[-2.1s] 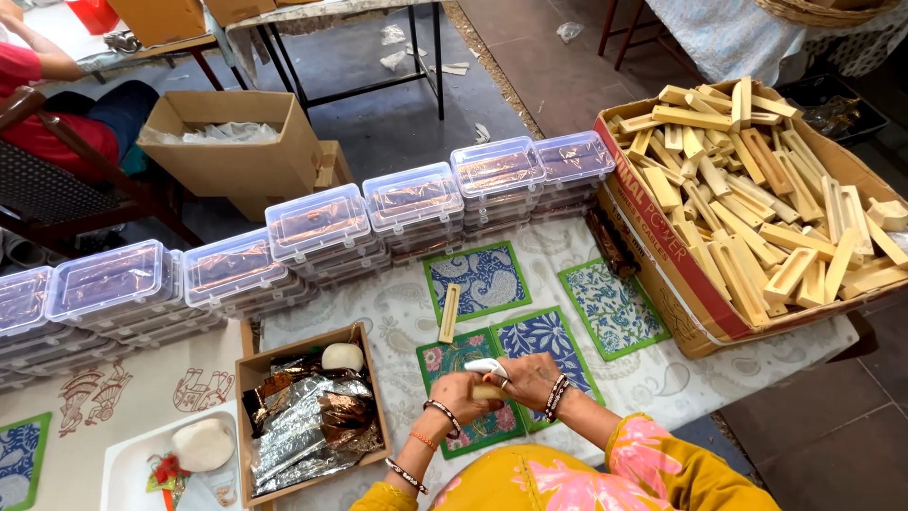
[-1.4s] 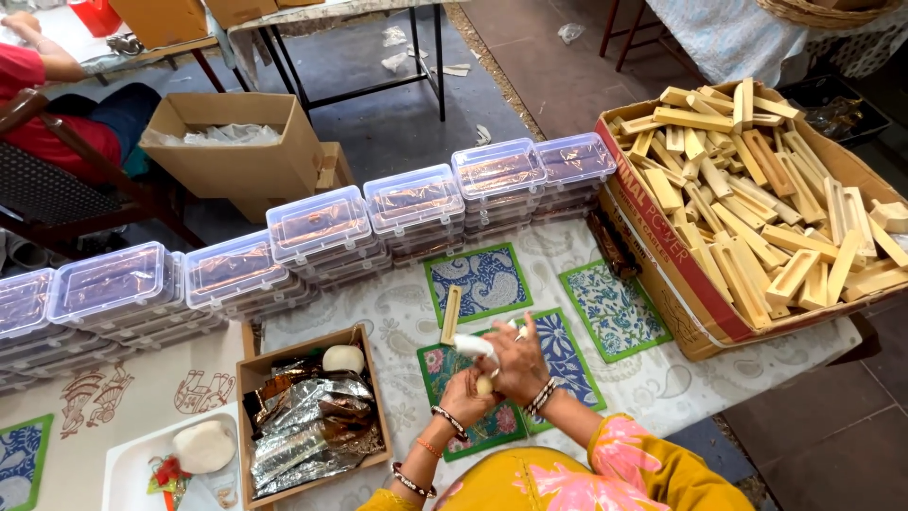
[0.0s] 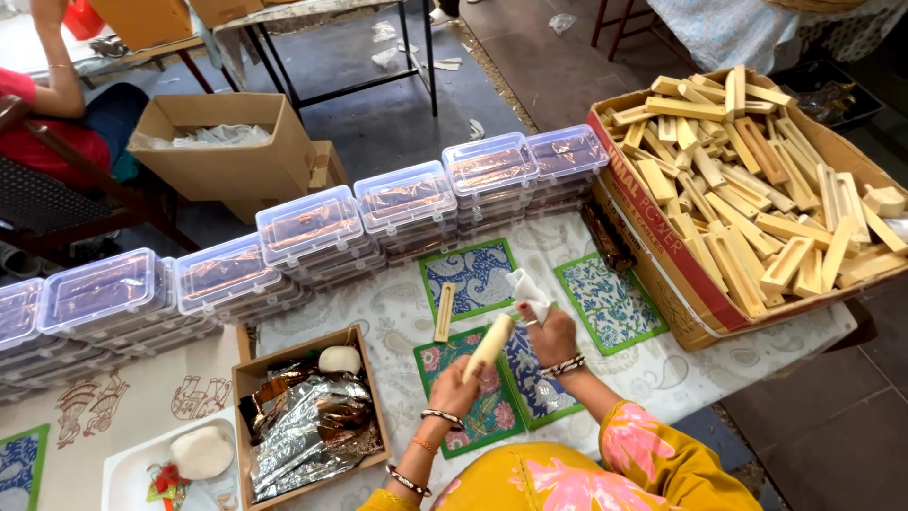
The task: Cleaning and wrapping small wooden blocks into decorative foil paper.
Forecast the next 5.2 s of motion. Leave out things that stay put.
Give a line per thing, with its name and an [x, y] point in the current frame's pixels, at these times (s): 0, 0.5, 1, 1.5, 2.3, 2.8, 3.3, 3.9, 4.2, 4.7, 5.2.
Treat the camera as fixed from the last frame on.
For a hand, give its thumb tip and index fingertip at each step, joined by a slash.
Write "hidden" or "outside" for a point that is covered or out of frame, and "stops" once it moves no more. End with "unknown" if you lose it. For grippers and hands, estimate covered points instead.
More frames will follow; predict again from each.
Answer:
white wiping cloth: [528, 291] [534, 302] [540, 324] [526, 312] [531, 299] [492, 322] [503, 333] [505, 331] [555, 310] [591, 322] [606, 326]
grooved wooden block: [490, 345] [485, 339] [464, 356] [464, 356] [464, 356] [464, 356] [464, 356] [464, 356] [464, 356] [472, 337] [451, 349]
slotted wooden block with a hole: [444, 312] [444, 312] [444, 311] [466, 317] [500, 359] [489, 362] [485, 344] [493, 374] [457, 346] [468, 346] [450, 356]
left hand: [482, 364]/[481, 372] [480, 363]/[477, 366] [452, 339]/[436, 322] [455, 331]/[462, 332] [488, 356]/[499, 362] [477, 344]/[493, 354] [481, 349]/[485, 344] [495, 389]/[479, 373] [459, 362]/[443, 360] [471, 371]/[456, 353] [463, 371]/[448, 370]
right hand: [520, 306]/[529, 310] [522, 303]/[532, 304] [538, 324]/[530, 335] [522, 324]/[526, 334] [522, 309]/[505, 318] [486, 340]/[493, 307] [507, 333]/[490, 336] [500, 343]/[506, 343] [548, 317]/[558, 322] [582, 351]/[606, 317] [586, 345]/[602, 315]

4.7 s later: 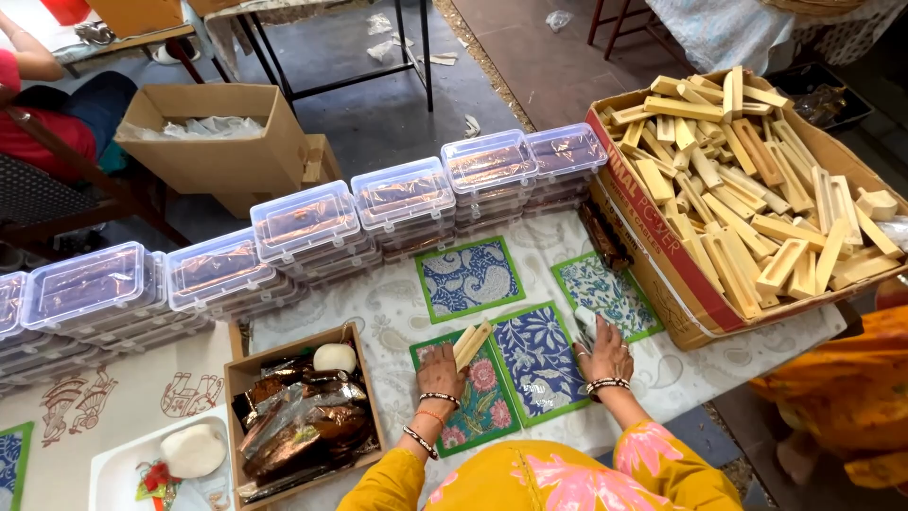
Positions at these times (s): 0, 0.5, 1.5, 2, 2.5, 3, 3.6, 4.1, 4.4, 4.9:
white wiping cloth: [586, 322] [601, 327] [176, 369] stops
grooved wooden block: [475, 345] [453, 358] [493, 400] [473, 399] [400, 396] [388, 364] [379, 374] [369, 382] [362, 373] [372, 342]
slotted wooden block with a hole: [463, 345] [444, 354] [449, 358] [467, 364] [414, 374] [416, 360] [418, 366] [440, 366] stops
left hand: [465, 370]/[449, 351] [456, 369]/[442, 368] [448, 356]/[450, 348] [472, 363]/[468, 355] [432, 369]/[422, 359] [440, 371]/[425, 365] [430, 368]/[419, 360] [426, 354]/[424, 352] [240, 319]/[237, 323] [227, 353]/[213, 384]
right hand: [576, 351]/[599, 317] [579, 345]/[596, 315] [493, 346]/[485, 339] [480, 367]/[484, 356] [470, 330]/[459, 305] [456, 333]/[446, 309] [409, 322]/[415, 301] [433, 364]/[430, 362] stops

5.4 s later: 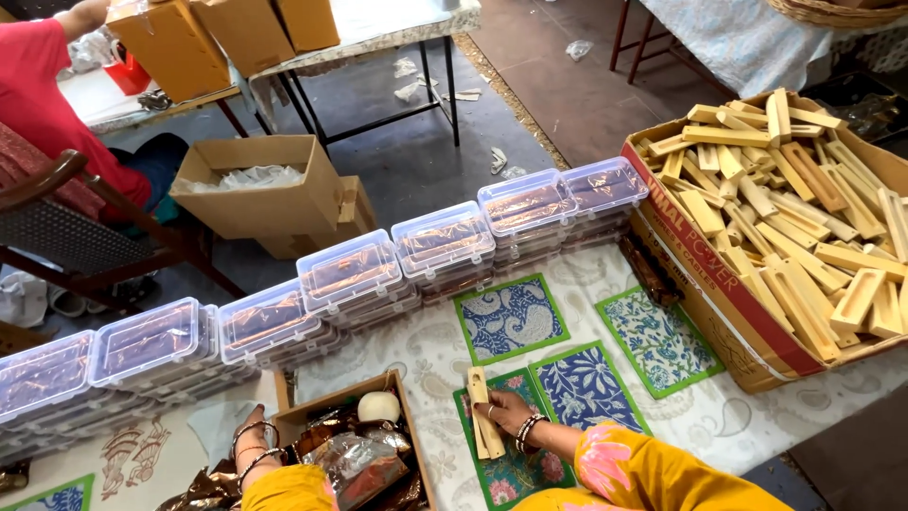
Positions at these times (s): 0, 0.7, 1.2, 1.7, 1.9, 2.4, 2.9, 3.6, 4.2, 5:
white wiping cloth: [223, 424] [233, 388] [461, 387] [457, 390] [462, 385] [482, 401] [730, 321] [782, 327] [790, 328] [796, 341]
grooved wooden block: [480, 417] [481, 418] [499, 404] [516, 390] [519, 398] [523, 400] [526, 401] [528, 401] [530, 405] [517, 373]
slotted wooden block with a hole: [484, 412] [486, 412] [501, 399] [516, 385] [519, 394] [523, 396] [527, 398] [529, 398] [530, 401] [510, 371]
left hand: [261, 396]/[261, 423] [287, 352]/[289, 365] [517, 406]/[504, 376] [516, 423]/[504, 385] [517, 427]/[514, 389] [520, 441]/[524, 410] [518, 438]/[519, 406] [520, 436]/[521, 402] [523, 433]/[525, 399] [519, 387]/[503, 349]
right hand: [477, 405]/[476, 409] [478, 406]/[477, 410] [496, 403]/[489, 407] [513, 390]/[516, 411] [526, 374]/[538, 379] [512, 382]/[504, 375] [798, 314]/[800, 313] [776, 327]/[789, 327] [782, 336]/[806, 335] [603, 376]/[596, 361]

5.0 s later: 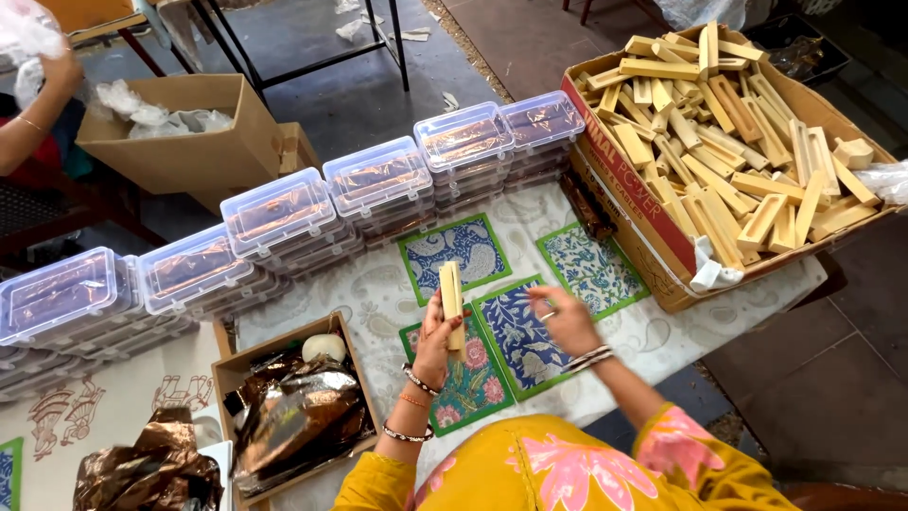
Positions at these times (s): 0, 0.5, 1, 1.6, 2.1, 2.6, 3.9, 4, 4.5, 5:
grooved wooden block: [457, 307] [467, 331] [470, 330] [493, 286] [490, 353] [517, 325] hidden hidden hidden hidden
slotted wooden block with a hole: [450, 305] [464, 329] [471, 326] [496, 279] [482, 324] [500, 327] [456, 363] stops
left hand: [458, 319]/[444, 285] [477, 337]/[464, 323] [475, 346]/[463, 326] [437, 334]/[433, 322] [481, 329]/[482, 329] [493, 314]/[506, 314] [459, 346]/[454, 339] stops
right hand: [536, 303]/[530, 291] [473, 357]/[470, 334] [475, 355]/[472, 336] [482, 300]/[484, 290] [486, 350]/[488, 340] [520, 333]/[515, 332] [721, 161]/[726, 154] [732, 169]/[735, 163] [739, 191]/[749, 177] [701, 146]/[701, 134]

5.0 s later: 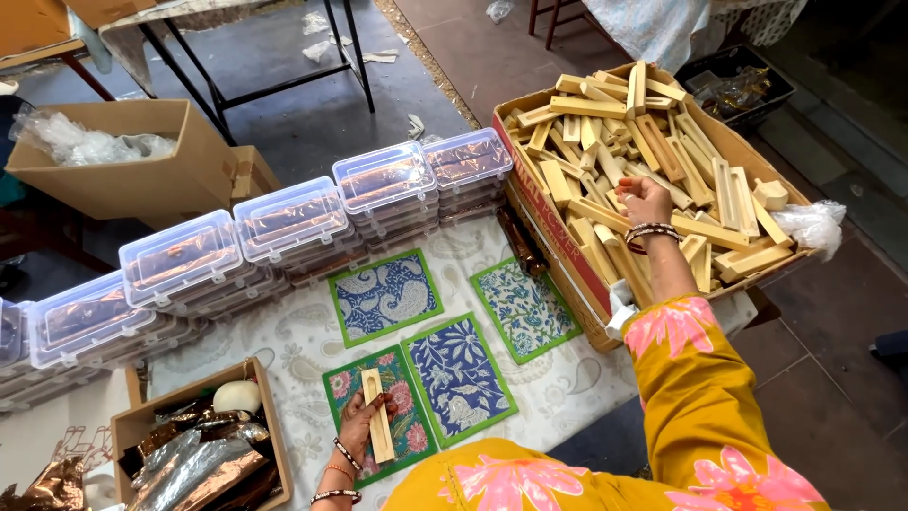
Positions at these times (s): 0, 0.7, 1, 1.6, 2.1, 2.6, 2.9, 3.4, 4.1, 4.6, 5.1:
grooved wooden block: hidden hidden hidden hidden hidden hidden hidden hidden [629, 257] [629, 257] [621, 234]
right hand: [621, 194]/[621, 182] [586, 214]/[596, 203] [658, 192]/[679, 165] [614, 269]/[629, 225] [649, 214]/[665, 195] [576, 229]/[576, 206] [594, 220]/[592, 209] [668, 178]/[695, 155] [660, 232]/[661, 231] [643, 269]/[644, 231] [612, 249]/[623, 231]

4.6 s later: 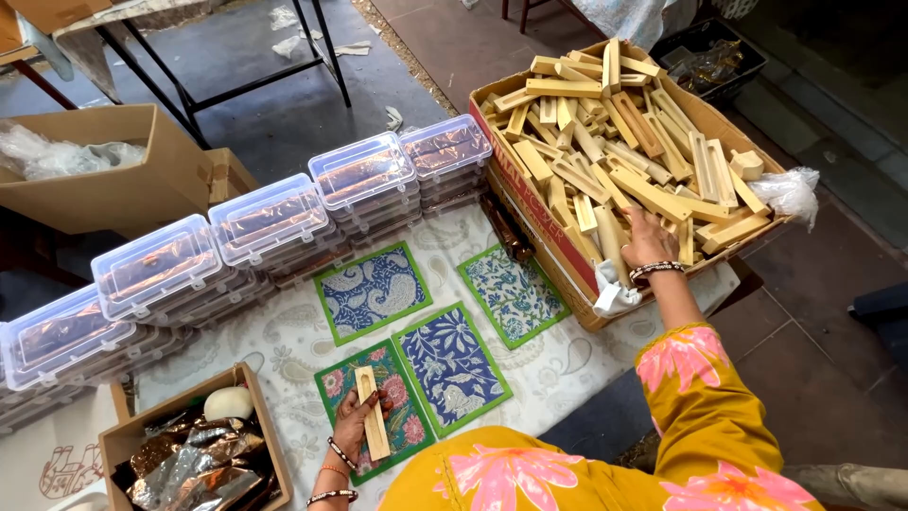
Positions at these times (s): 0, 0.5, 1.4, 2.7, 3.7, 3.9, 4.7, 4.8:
slotted wooden block with a hole: [372, 413] [373, 410] [372, 319] [390, 392] stops
grooved wooden block: [610, 236] [604, 211] [387, 339] [391, 397] stops
left hand: [374, 391]/[373, 382] [374, 391]/[374, 381] [358, 318]/[367, 302] [393, 395]/[387, 382] [380, 401]/[373, 379] [297, 410]/[275, 392] [209, 477]/[198, 469] [206, 473]/[195, 466]
right hand: [628, 245]/[627, 207] [597, 227]/[607, 209] [382, 344]/[383, 318] [408, 387]/[399, 375] [416, 393]/[401, 376] stops

